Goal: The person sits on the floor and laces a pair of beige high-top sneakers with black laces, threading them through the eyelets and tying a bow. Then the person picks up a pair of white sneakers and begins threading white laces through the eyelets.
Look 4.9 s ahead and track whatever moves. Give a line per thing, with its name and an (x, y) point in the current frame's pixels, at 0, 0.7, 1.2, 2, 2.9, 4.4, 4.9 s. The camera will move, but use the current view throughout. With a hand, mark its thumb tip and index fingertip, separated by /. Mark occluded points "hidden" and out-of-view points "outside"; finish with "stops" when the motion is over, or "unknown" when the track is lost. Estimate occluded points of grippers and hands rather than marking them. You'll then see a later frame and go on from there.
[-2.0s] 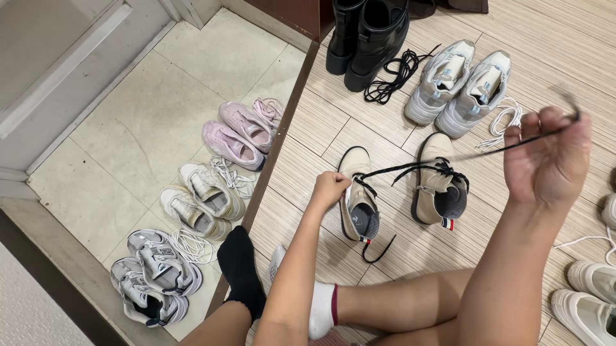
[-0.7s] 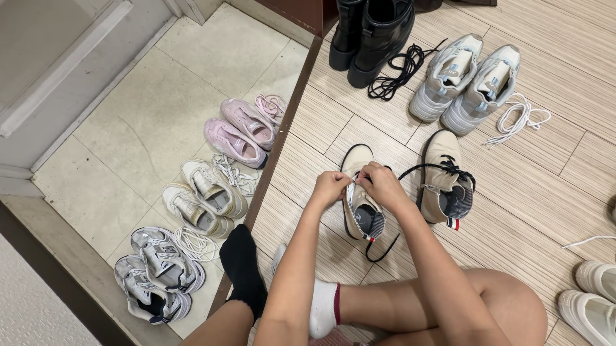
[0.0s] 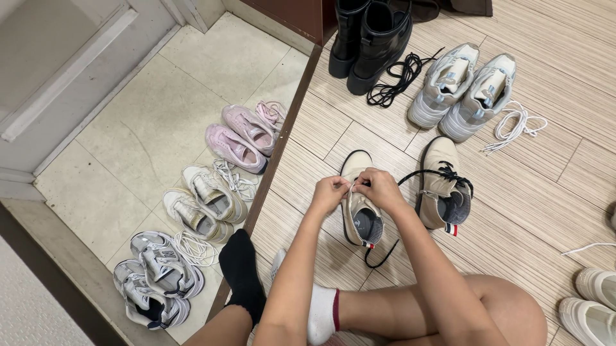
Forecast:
black shoelace: (358, 184) (352, 183) (339, 182) (361, 186) (368, 187) (390, 169) (321, 178)
left hand: (351, 184)/(351, 187) (300, 124)/(306, 131) (219, 121)/(225, 128) (368, 197)/(351, 191) (354, 193)/(346, 187) (374, 163)/(366, 173) (386, 172)/(389, 170)
right hand: (354, 190)/(358, 186) (371, 187)/(376, 172) (379, 213)/(380, 198) (374, 192)/(375, 193) (384, 195)/(385, 194) (439, 169)/(433, 159) (379, 180)/(373, 171)

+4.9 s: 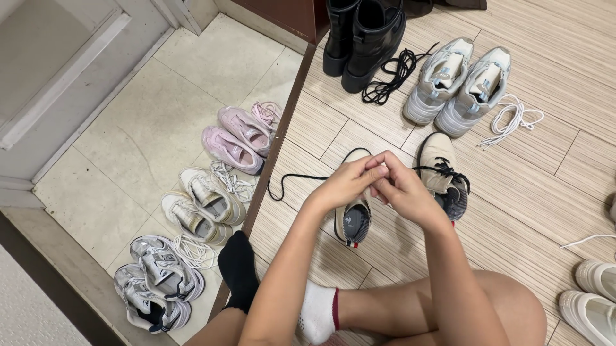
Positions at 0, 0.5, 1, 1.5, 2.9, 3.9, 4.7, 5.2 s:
black shoelace: (318, 178) (355, 181) (327, 180) (325, 180) (377, 181) (386, 180) (386, 181) (355, 183)
left hand: (382, 170)/(386, 168) (351, 177)/(356, 175) (361, 183)/(356, 189) (364, 184)/(358, 187) (368, 208)/(345, 187) (351, 201)/(343, 201) (345, 197)/(339, 194) (347, 190)/(345, 189)
right hand: (375, 179)/(369, 170) (360, 190)/(372, 188) (369, 187)/(372, 186) (374, 188)/(372, 180) (468, 136)/(457, 139) outside (594, 133)/(602, 141) (371, 175)/(368, 172)

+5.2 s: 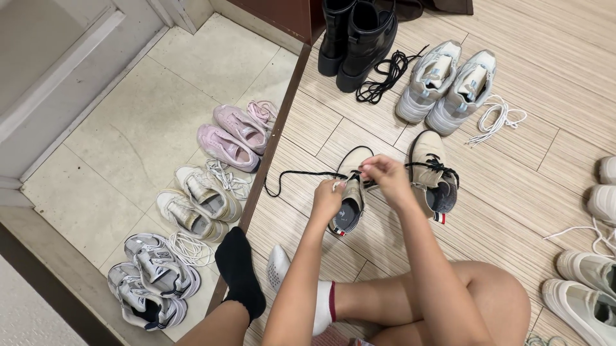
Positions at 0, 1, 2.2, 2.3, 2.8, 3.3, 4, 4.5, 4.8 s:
black shoelace: (351, 175) (335, 174) (316, 171) (313, 170) (304, 179) (322, 180) (332, 175) (313, 171) (324, 171)
left hand: (343, 183)/(341, 181) (338, 175)/(343, 185) (212, 131)/(217, 133) (189, 129)/(195, 132) (173, 162)/(173, 164) (314, 175)/(313, 193) (324, 155)/(330, 166) (210, 117)/(228, 122) (257, 94)/(263, 91)
right hand: (366, 166)/(364, 164) (347, 182)/(359, 183) (365, 209)/(367, 198) (364, 209)/(366, 198) (363, 209)/(364, 198) (361, 212)/(361, 198) (361, 212)/(361, 198) (358, 212)/(360, 199) (361, 191)/(364, 193)

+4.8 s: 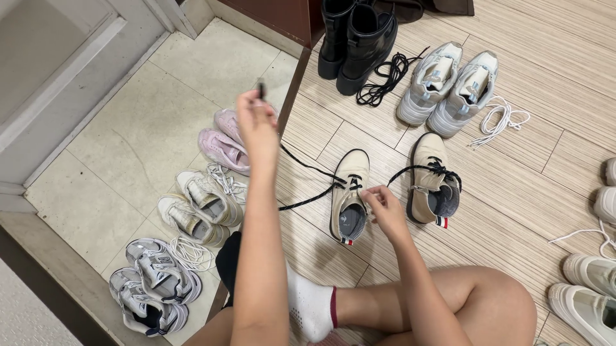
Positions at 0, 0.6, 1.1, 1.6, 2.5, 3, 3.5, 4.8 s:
beige high-top sneaker: (349, 196) (354, 200) (359, 194) (360, 194) (359, 188) (352, 192) (348, 193) (343, 193)
black shoelace: (327, 176) (314, 199) (313, 198) (314, 198) (321, 192) (356, 187) (379, 184) (344, 180)
left hand: (259, 99)/(265, 96) (366, 174)/(365, 179) (356, 184)/(353, 186) (359, 186)/(357, 188) (362, 190)/(361, 191) (350, 200)/(332, 177) (345, 195)/(332, 191) (332, 181)/(329, 191)
right hand: (364, 195)/(367, 196) (376, 193)/(367, 193) (378, 196)/(371, 196) (378, 194)/(370, 195) (371, 195)/(366, 188) (396, 181)/(395, 182) (528, 152)/(527, 158) (362, 190)/(363, 196)

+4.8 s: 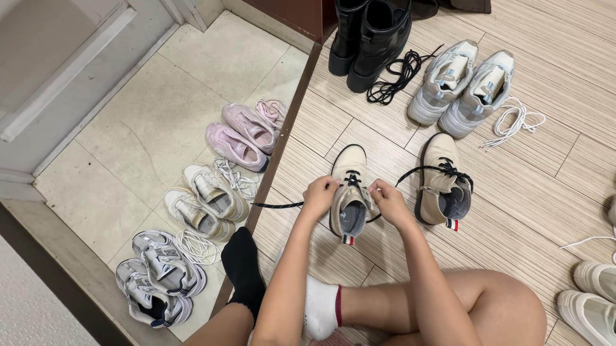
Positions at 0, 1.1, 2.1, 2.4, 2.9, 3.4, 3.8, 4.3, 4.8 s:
black shoelace: (351, 180) (359, 184) (367, 178) (363, 182) (337, 185) stops
right hand: (369, 190)/(370, 196) (379, 216)/(385, 213) (406, 145)/(419, 127) (384, 149)/(389, 129) (349, 182)/(350, 175) (347, 186)/(342, 181) (344, 195)/(347, 185) stops

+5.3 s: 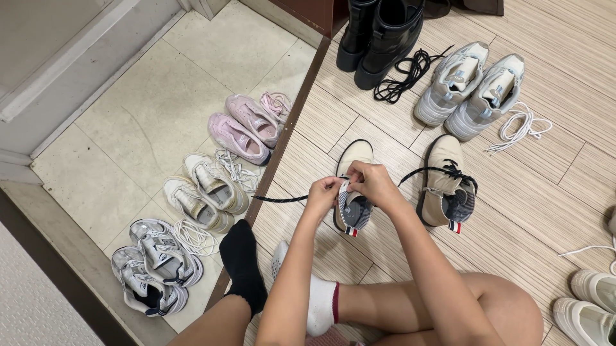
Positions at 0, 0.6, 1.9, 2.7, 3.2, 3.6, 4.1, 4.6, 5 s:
black shoelace: (342, 178) (356, 173) (356, 173) (359, 172) (340, 179) (330, 181) (342, 185) (354, 177) (348, 171)
left hand: (342, 181)/(347, 182) (341, 173)/(341, 177) (375, 201)/(369, 190) (367, 196)/(369, 192) (294, 156)/(289, 156) (220, 164)/(212, 168) (322, 189)/(325, 190) (349, 175)/(350, 185) (327, 154)/(335, 158)
right hand: (349, 187)/(349, 177) (360, 197)/(382, 172) (374, 197)/(379, 193) (381, 183)/(382, 167) (388, 206)/(391, 189) (391, 205)/(394, 190) (388, 206)/(390, 190) (384, 204)/(381, 186) (383, 206)/(378, 187)

